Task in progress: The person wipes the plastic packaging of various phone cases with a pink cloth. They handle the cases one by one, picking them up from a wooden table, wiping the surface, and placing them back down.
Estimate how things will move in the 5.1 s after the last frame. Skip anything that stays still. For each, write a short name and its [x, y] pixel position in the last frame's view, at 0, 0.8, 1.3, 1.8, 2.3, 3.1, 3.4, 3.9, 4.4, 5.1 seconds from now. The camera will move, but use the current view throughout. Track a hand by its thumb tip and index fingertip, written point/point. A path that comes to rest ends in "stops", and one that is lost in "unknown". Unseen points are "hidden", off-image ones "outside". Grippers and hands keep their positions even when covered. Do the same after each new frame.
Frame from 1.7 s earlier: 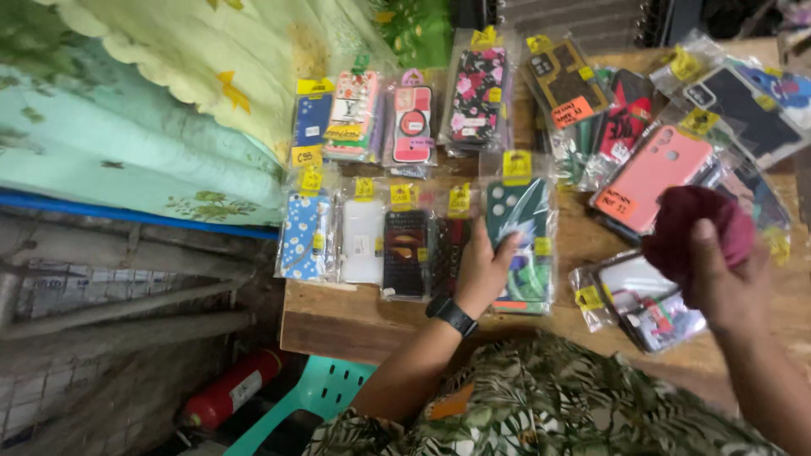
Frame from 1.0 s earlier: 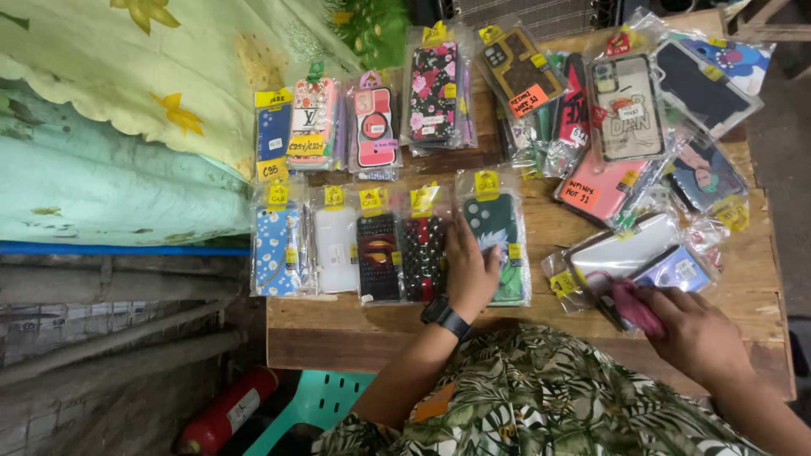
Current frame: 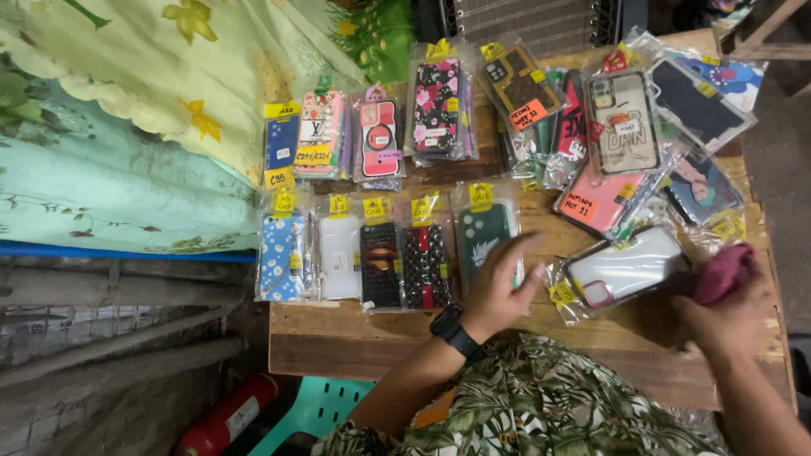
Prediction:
pink cloth: [722, 275] [532, 293] [607, 139] [580, 221] [631, 222] [710, 244] [723, 243] [704, 192] [627, 133] [549, 274]
blue-purple anime phone case: [691, 310] [537, 199] [537, 252] [547, 265] [525, 273] [371, 267] [384, 263] stops
clear Jordan print phone case: [623, 122] [623, 122] [623, 122] [623, 122] [623, 122] [623, 122] [623, 122] [623, 122] [634, 96] [487, 215]
left hand: [542, 267]/[539, 233] [510, 193]/[559, 178] [530, 267]/[548, 233] [562, 258]/[565, 245] [517, 277]/[513, 240] [367, 270]/[346, 246] [380, 269]/[355, 248] [385, 255]/[353, 233] [450, 266]/[436, 237] [481, 230]/[487, 193]
right hand: [677, 299]/[755, 261] [518, 334]/[515, 258] [601, 167]/[602, 119] [577, 250]/[591, 202] [616, 221]/[625, 209] [709, 229]/[705, 232] [713, 229]/[706, 238] [672, 208]/[712, 188] [595, 171]/[646, 121] [560, 308]/[556, 255]

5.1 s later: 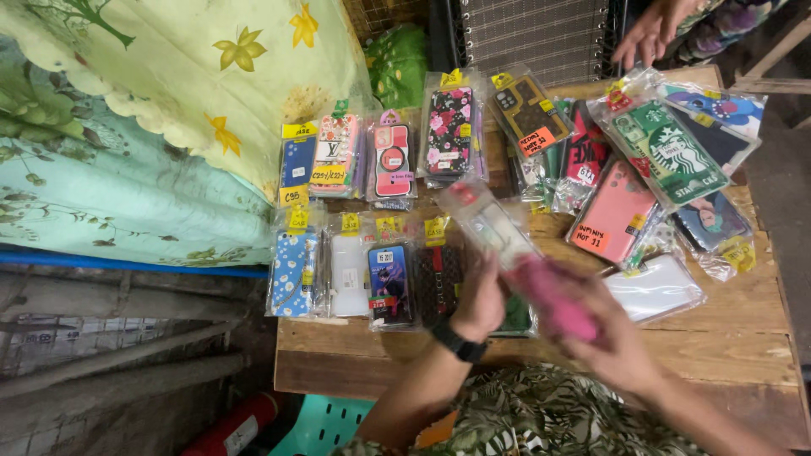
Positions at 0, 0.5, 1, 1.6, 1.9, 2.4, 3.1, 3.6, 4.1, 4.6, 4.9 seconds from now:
pink cloth: [555, 299] [542, 211] [536, 213] [507, 234] [576, 190] [554, 221] [555, 279] [660, 176] [682, 156] [702, 179] [543, 264]
clear Jordan print phone case: [497, 238] [560, 327] [538, 311] [488, 173] [508, 234] [514, 245] [518, 268] [530, 262] [517, 243] stops
green Starbucks phone case: [665, 149] [665, 149] [665, 149] [665, 149] [665, 149] [665, 149] [665, 149] [665, 149] [667, 129] [690, 139] [538, 203]
left hand: [489, 253]/[495, 218] [505, 265]/[558, 245] [485, 243]/[537, 226] [459, 184]/[494, 152] [461, 184]/[472, 172] [498, 254]/[489, 232] [509, 291]/[472, 258] [510, 294]/[489, 255] [534, 311]/[520, 268] [530, 288]/[507, 244] [511, 254]/[533, 215]
right hand: [565, 333]/[562, 280] [533, 250]/[538, 200] [527, 251]/[524, 205] [512, 258]/[515, 202] [564, 209]/[576, 163] [517, 239]/[534, 207] [535, 297]/[554, 271] [638, 206]/[675, 187] [639, 198]/[706, 145] [640, 218]/[675, 182] [532, 298]/[539, 251]

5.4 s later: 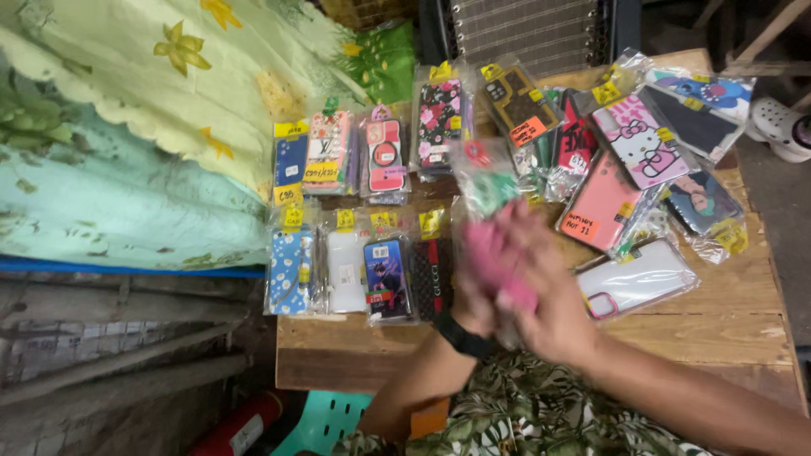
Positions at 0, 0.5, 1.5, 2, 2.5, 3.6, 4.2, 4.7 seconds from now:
pink cloth: [499, 263] [482, 239] [599, 220] [573, 260] [549, 285] [556, 280] [601, 262] [632, 263]
green Starbucks phone case: [489, 215] [494, 280] [512, 281] [477, 263] [491, 267] [506, 264] [500, 263] [499, 260]
left hand: [477, 236]/[523, 209] [450, 246]/[504, 213] [506, 269]/[500, 245] [464, 259]/[451, 246] [497, 280]/[466, 245] [512, 287]/[475, 256] [508, 288]/[457, 245] [527, 298]/[515, 258]
right hand: [500, 293]/[495, 242] [487, 265]/[479, 218] [564, 227]/[590, 196] [556, 254]/[558, 244] [528, 285]/[532, 265] [532, 294]/[544, 267] [584, 270]/[587, 258] [631, 316]/[632, 242]

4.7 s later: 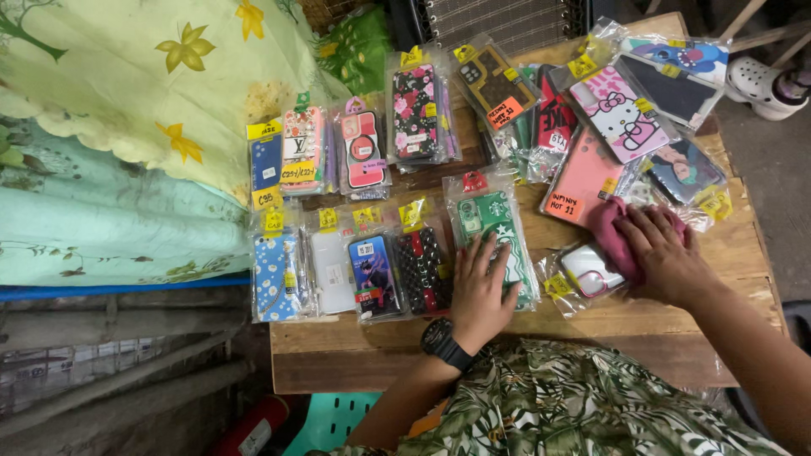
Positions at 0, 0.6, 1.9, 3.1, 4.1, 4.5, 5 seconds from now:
pink cloth: [623, 237] [678, 272] [534, 247] [582, 237] [738, 216] [662, 115] [663, 133]
clear phone case with red trim: [611, 265] [638, 277] [530, 301] [353, 257] [330, 262] [334, 272] [334, 272]
left hand: [520, 282]/[505, 241] [541, 293]/[514, 234] [501, 249]/[550, 225] [369, 251]/[323, 233] [334, 255]/[330, 232] [368, 233]/[356, 212] [448, 236]/[434, 209]
right hand: [625, 291]/[623, 216] [657, 317]/[659, 233] [537, 263]/[542, 206] [566, 238]/[579, 215] [721, 214]/[765, 198] [632, 146]/[679, 102] [617, 175]/[678, 122]

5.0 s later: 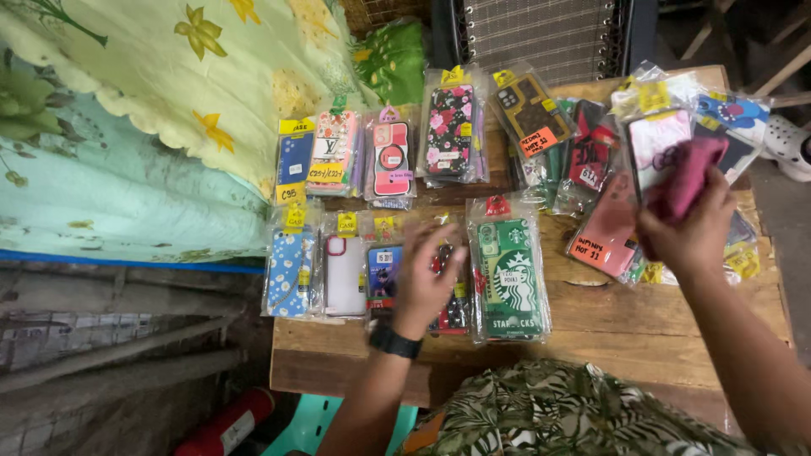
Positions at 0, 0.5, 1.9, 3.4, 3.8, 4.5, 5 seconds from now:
pink cloth: [687, 177] [631, 269] [637, 297] [650, 291] [670, 294] [648, 279] [675, 279]
pink Hello Kitty phone case: [661, 152] [599, 217] [569, 257] [392, 285] stops
left hand: [466, 251]/[456, 222] [613, 256]/[609, 190] [548, 244]/[542, 217] [351, 411]/[365, 399] [368, 385]/[366, 361] [351, 380]/[343, 363] [358, 350]/[349, 336]
right hand: [637, 212]/[703, 168] [633, 307]/[635, 239] [604, 281]/[606, 255] [625, 303]/[651, 274] [645, 304]/[672, 270] [628, 296]/[652, 260] [655, 302]/[680, 264]

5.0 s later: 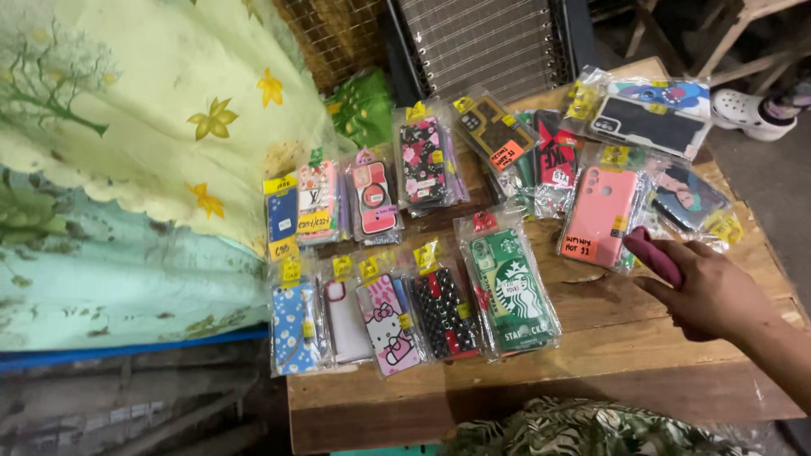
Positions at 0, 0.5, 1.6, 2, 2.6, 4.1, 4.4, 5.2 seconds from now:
pink cloth: [655, 260] [648, 263] [636, 248] [628, 240] [583, 206] [618, 174] [577, 200] [613, 193]
salmon pink phone case with orange label: [598, 215] [598, 215] [607, 204] [593, 209] [565, 184] [560, 251] [556, 251] [578, 257]
left hand: [364, 388]/[354, 376] [424, 352]/[411, 342] [604, 242]/[567, 214] [598, 231]/[581, 226] [563, 232]/[597, 211] [547, 231]/[546, 207] [545, 233]/[545, 207] [569, 262]/[563, 266]
right hand: [642, 285]/[657, 244] [636, 288]/[648, 247] [638, 242]/[649, 212] [634, 243]/[638, 208] [566, 231]/[564, 175] [638, 122]/[605, 122] [571, 180]/[559, 169] [618, 153]/[612, 145]

